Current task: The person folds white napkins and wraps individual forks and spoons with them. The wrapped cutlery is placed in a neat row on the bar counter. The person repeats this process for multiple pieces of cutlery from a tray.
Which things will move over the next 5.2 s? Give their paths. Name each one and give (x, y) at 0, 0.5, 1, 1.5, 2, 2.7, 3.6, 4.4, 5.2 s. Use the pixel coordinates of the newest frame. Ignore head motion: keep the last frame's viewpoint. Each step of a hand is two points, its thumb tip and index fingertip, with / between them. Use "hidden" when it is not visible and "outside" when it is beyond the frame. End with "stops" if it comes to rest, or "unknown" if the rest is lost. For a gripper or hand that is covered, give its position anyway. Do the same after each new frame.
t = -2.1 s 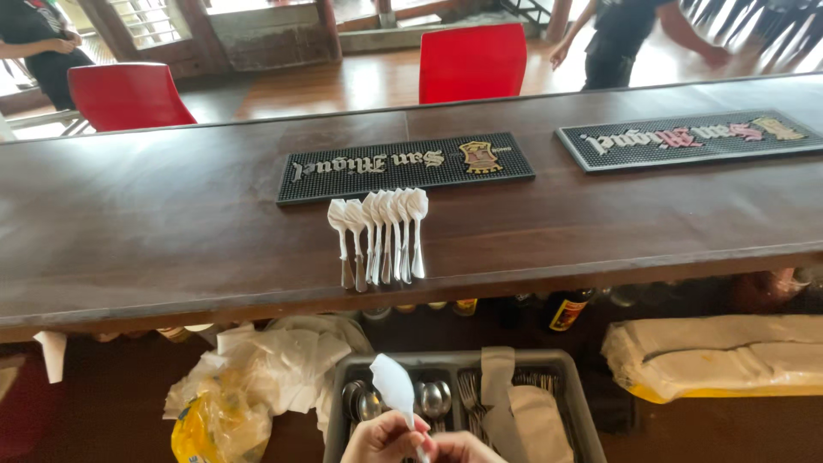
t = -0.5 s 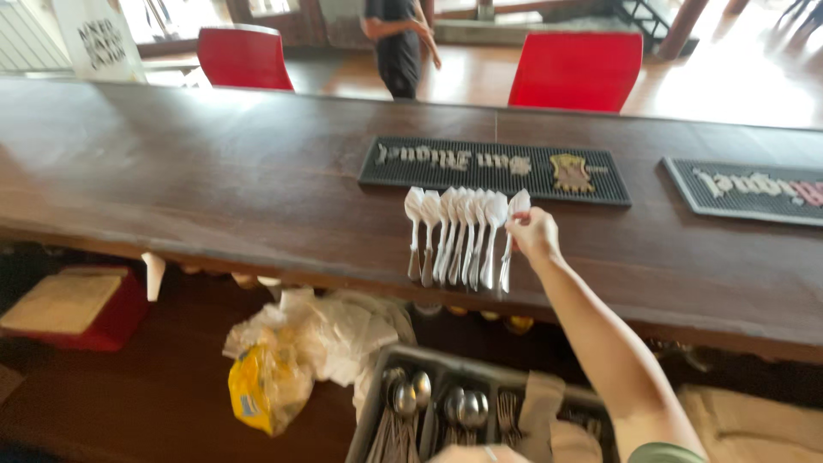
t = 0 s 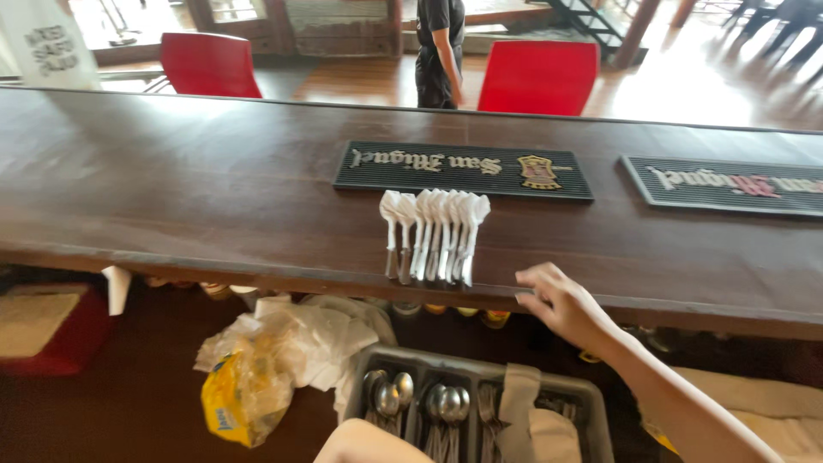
white paper napkin: hidden hidden (566, 440) (572, 441) (568, 443) (591, 447) (691, 434) (573, 399) (556, 383)
right hand: (522, 301)/(523, 279) (628, 389)/(629, 381) (574, 443)/(578, 441) (577, 442)/(582, 441) (582, 441)/(587, 441) (620, 458)/(625, 452) (680, 431)/(677, 415) (622, 404)/(579, 381) (585, 373)/(578, 368)

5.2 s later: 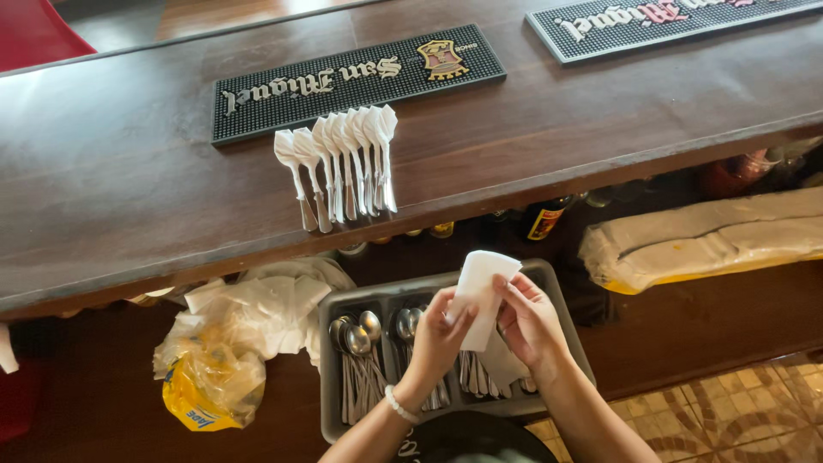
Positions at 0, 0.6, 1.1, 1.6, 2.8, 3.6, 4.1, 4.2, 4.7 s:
white paper napkin: (481, 296) (475, 297) (457, 293) (465, 307) (438, 302) (453, 328) stops
left hand: (475, 312)/(471, 297) (460, 292)/(460, 292) (447, 292)/(458, 288) (430, 289)/(441, 289) (415, 295)/(422, 293) (422, 310)/(439, 303) (419, 306)/(447, 303) (416, 302)/(446, 300) (433, 310)/(445, 303)
right hand: (505, 278)/(499, 275) (490, 284)/(497, 268) (464, 302)/(462, 284) (484, 294)/(472, 289) (507, 289)/(505, 286) (476, 314)/(476, 312) (482, 305)/(486, 304) stops

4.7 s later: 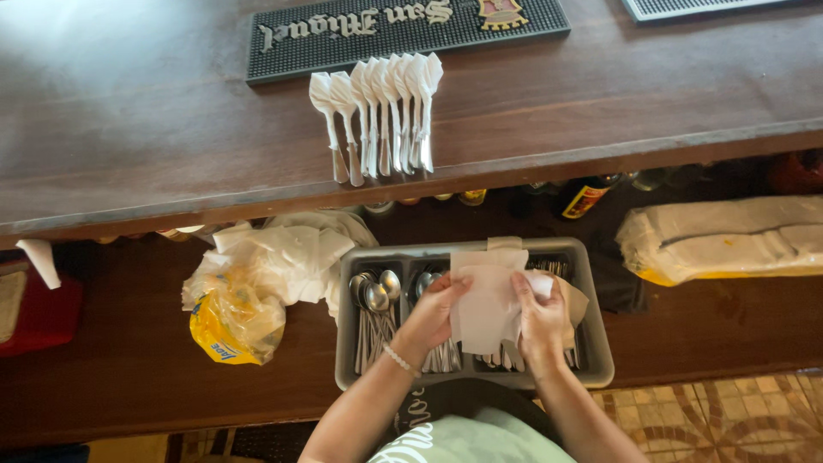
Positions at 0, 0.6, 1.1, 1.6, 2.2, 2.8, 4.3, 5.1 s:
white paper napkin: (486, 300) (449, 288) (489, 276) (489, 274) (486, 288) (485, 289) (346, 296) (371, 305)
left hand: (466, 278)/(479, 272) (436, 271)/(449, 267) (471, 266)/(483, 268) (479, 268)/(484, 262) (475, 269)/(486, 267) (459, 266)/(480, 265) (324, 292)/(324, 279) (348, 303)/(353, 292)
right hand: (520, 276)/(525, 273) (549, 306)/(552, 288) (522, 272)/(521, 266) (496, 277)/(500, 261) (509, 273)/(508, 272) (492, 287)/(493, 287) (510, 286)/(511, 287) (433, 311)/(439, 304)

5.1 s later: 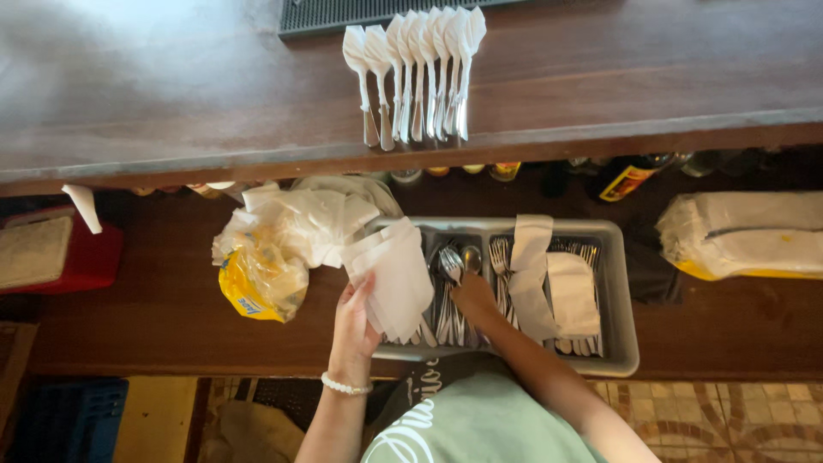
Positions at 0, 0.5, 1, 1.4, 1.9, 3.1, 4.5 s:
white paper napkin: (392, 278) (379, 272) (379, 274) (382, 273) (412, 250) (446, 252) (442, 270)
metal fork and spoon: (454, 273) (452, 284) (458, 291) (458, 290) (454, 266) (464, 267) (477, 253)
left hand: (370, 274)/(375, 264) (358, 270)/(366, 258) (356, 271)/(363, 259) (362, 268)/(369, 256) (406, 251)/(414, 245) (431, 252)/(445, 219) (413, 255)/(426, 231)
right hand: (454, 287)/(461, 281) (449, 282)/(450, 288) (458, 278)/(454, 283) (458, 276)/(454, 277) (463, 277)/(458, 274) (476, 280)/(468, 273) (502, 236)/(494, 220)

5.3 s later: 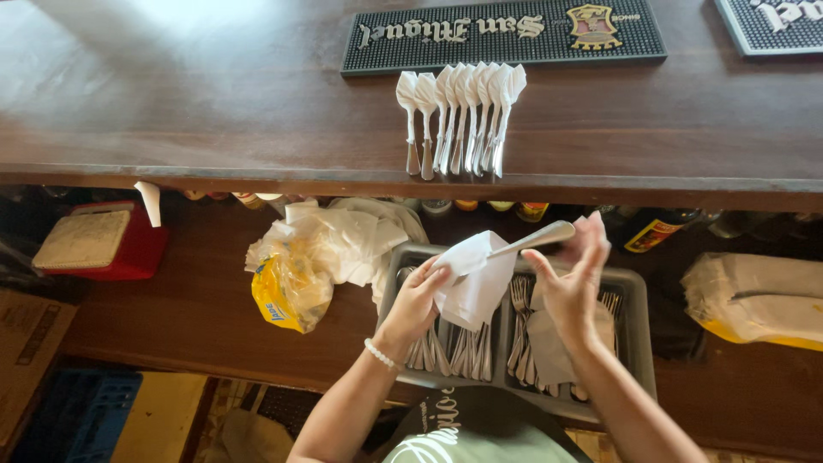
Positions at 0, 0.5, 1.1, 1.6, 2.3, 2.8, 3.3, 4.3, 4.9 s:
white paper napkin: (473, 278) (467, 271) (505, 269) (481, 273) (464, 290) (469, 286) (444, 261) (454, 250) (465, 244)
metal fork and spoon: (512, 247) (499, 230) (534, 259) (517, 269) (493, 309) (493, 277) (504, 274) (468, 291) (467, 290)
left hand: (447, 269)/(459, 256) (436, 265)/(446, 253) (463, 275)/(479, 255) (448, 274)/(458, 250) (452, 264)/(471, 252) (460, 260)/(481, 247) (458, 251)/(476, 235) (450, 244)/(462, 238) (442, 251)/(470, 273)
right hand: (528, 256)/(564, 223) (511, 273)/(512, 255) (477, 281)/(473, 275) (524, 274)/(514, 247) (491, 316)/(490, 312) (479, 277)/(472, 269) (475, 297)/(465, 266) (487, 290)/(465, 291) (461, 326)/(459, 316)

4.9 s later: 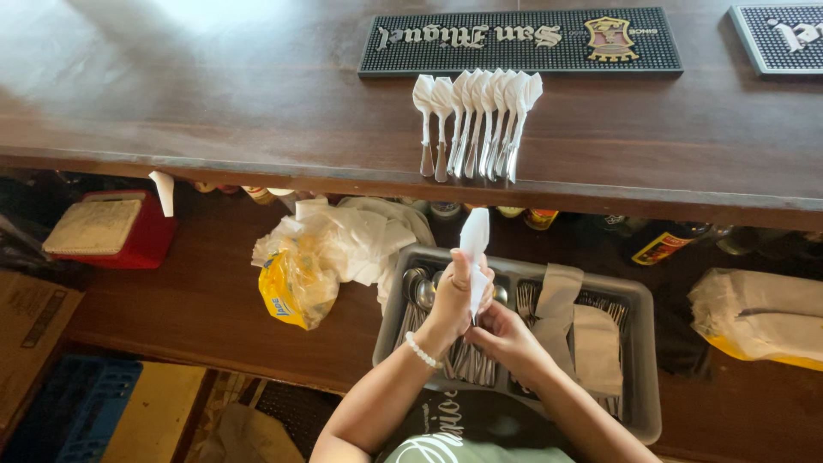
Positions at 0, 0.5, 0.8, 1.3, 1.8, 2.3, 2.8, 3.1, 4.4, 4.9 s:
white paper napkin: (475, 247) (471, 251) (459, 242) (448, 237) (470, 247) (468, 250) (470, 246) (480, 243) (481, 272) (539, 141)
metal fork and spoon: (475, 293) (475, 296) (468, 296) (463, 297) (475, 311) (476, 313) (476, 301) (487, 290) (488, 301) (526, 194)
left hand: (452, 253)/(478, 277) (455, 259)/(477, 284) (445, 259)/(468, 283) (452, 244)/(455, 277) (480, 270)/(504, 281) (477, 264)/(507, 276) (477, 266)/(500, 275) (489, 282)/(497, 282) (486, 301)/(490, 291) (485, 314)/(484, 277)
right hand: (467, 329)/(465, 319) (466, 330)/(461, 314) (463, 334)/(468, 328) (476, 328)/(472, 326) (479, 369)/(471, 368) (489, 364)/(469, 370) (477, 342)/(481, 342) (483, 329)/(486, 328) (486, 320)/(499, 299) (532, 171)/(534, 165)

